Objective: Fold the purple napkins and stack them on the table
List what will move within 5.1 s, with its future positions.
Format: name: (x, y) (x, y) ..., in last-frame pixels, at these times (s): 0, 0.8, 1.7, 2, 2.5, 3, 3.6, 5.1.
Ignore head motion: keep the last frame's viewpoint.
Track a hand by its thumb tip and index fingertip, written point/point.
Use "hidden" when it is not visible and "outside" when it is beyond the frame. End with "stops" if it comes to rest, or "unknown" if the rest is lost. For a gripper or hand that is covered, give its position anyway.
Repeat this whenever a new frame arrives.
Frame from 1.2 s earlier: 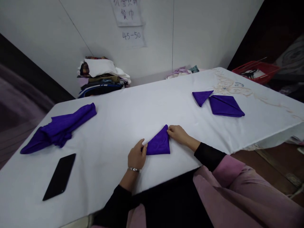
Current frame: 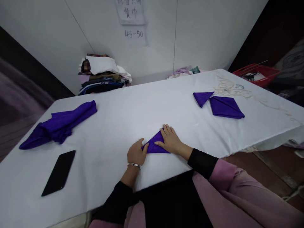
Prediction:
purple triangular napkin: (157, 143) (156, 145) (161, 144) (161, 144) (161, 144) (162, 141) stops
left hand: (147, 144)/(144, 139) (137, 149)/(137, 153) unknown
right hand: (155, 142)/(161, 128) (157, 143)/(161, 129) (164, 132)/(165, 123) (162, 137)/(164, 123) (158, 146)/(159, 133) (165, 126)/(168, 131) (165, 126)/(167, 127) (162, 122)/(162, 116)

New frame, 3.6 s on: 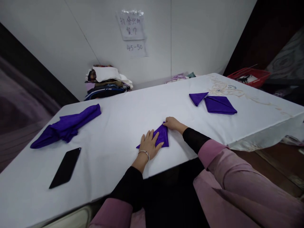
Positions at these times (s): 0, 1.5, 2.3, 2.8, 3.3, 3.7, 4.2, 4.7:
purple triangular napkin: (161, 136) (161, 136) (163, 140) (162, 146) (159, 133) stops
right hand: (163, 124)/(165, 125) (161, 120)/(161, 115) (164, 132)/(166, 133) (164, 135)/(166, 135) (159, 121)/(159, 119) (157, 116)/(158, 114) (158, 115)/(158, 115) (158, 113)/(158, 117)

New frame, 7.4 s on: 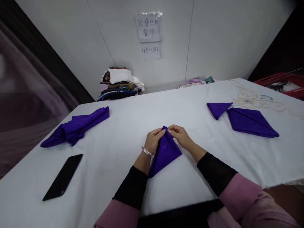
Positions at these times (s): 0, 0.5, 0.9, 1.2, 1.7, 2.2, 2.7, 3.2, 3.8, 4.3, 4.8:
purple triangular napkin: (166, 152) (167, 152) (166, 151) (167, 151) (167, 150) (166, 151) (167, 151) (167, 150) (156, 146) (169, 141) (178, 145)
left hand: (166, 131)/(166, 129) (166, 131)/(168, 130) (166, 131)/(167, 129) (166, 131)/(168, 129) (167, 131)/(169, 128) (166, 131)/(168, 128) (167, 131)/(169, 128) (167, 131)/(168, 128) (151, 123)/(152, 122) (151, 125)/(151, 124) (158, 139)/(159, 136)
right hand: (168, 131)/(167, 132) (167, 132)/(169, 132) (169, 129)/(167, 134) (168, 131)/(168, 133) (167, 132)/(170, 133) (169, 129)/(168, 134) (168, 130)/(169, 133) (168, 131)/(169, 134) (163, 139)/(162, 137) (177, 129)/(178, 128) (180, 134)/(177, 128)

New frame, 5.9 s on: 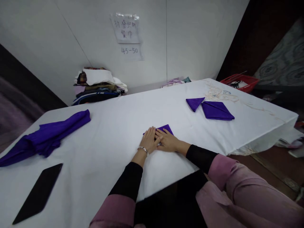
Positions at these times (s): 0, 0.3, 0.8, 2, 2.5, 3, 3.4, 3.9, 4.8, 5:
left hand: (160, 137)/(155, 128) (162, 138)/(156, 128) (161, 138)/(155, 128) (160, 126)/(156, 119) (152, 127)/(149, 122) (144, 126)/(140, 121) (150, 124)/(146, 120) (157, 129)/(154, 125) unknown
right hand: (155, 149)/(150, 133) (166, 157)/(164, 140) (165, 147)/(164, 130) (156, 136)/(156, 125) (155, 136)/(157, 124) (155, 136)/(156, 125) (155, 136)/(157, 125) (158, 140)/(158, 128) (170, 135)/(169, 131) (165, 134)/(163, 130)

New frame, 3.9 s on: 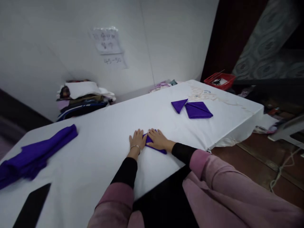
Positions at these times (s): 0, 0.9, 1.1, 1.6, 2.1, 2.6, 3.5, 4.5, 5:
purple triangular napkin: (149, 139) (149, 139) (151, 142) (154, 139) (152, 141) (153, 140) (152, 143) (154, 157) (157, 160)
right hand: (146, 146)/(146, 134) (156, 140)/(156, 135) (152, 139)/(150, 135) (159, 138)/(153, 134) (157, 135)/(154, 130) (169, 150)/(165, 137) (149, 136)/(147, 129) (154, 150)/(148, 147) (155, 150)/(154, 148)

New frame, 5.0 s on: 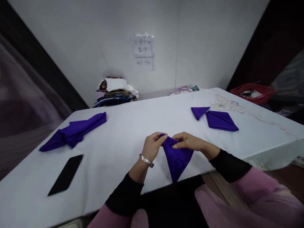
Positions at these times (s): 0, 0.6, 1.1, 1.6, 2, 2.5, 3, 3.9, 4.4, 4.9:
purple triangular napkin: (177, 157) (180, 146) (182, 144) (181, 134) (182, 113) (184, 113) stops
left hand: (167, 136)/(167, 137) (179, 148)/(177, 147) (175, 148)/(174, 144) (167, 137)/(164, 133) (163, 138)/(162, 136) (164, 138)/(163, 137) (164, 138)/(163, 137) (164, 138)/(163, 137) (145, 138)/(146, 138) (117, 142)/(117, 142)
right hand: (173, 148)/(171, 147) (183, 134)/(181, 134) (188, 139)/(185, 135) (186, 129)/(185, 126) (190, 113)/(191, 112) unknown

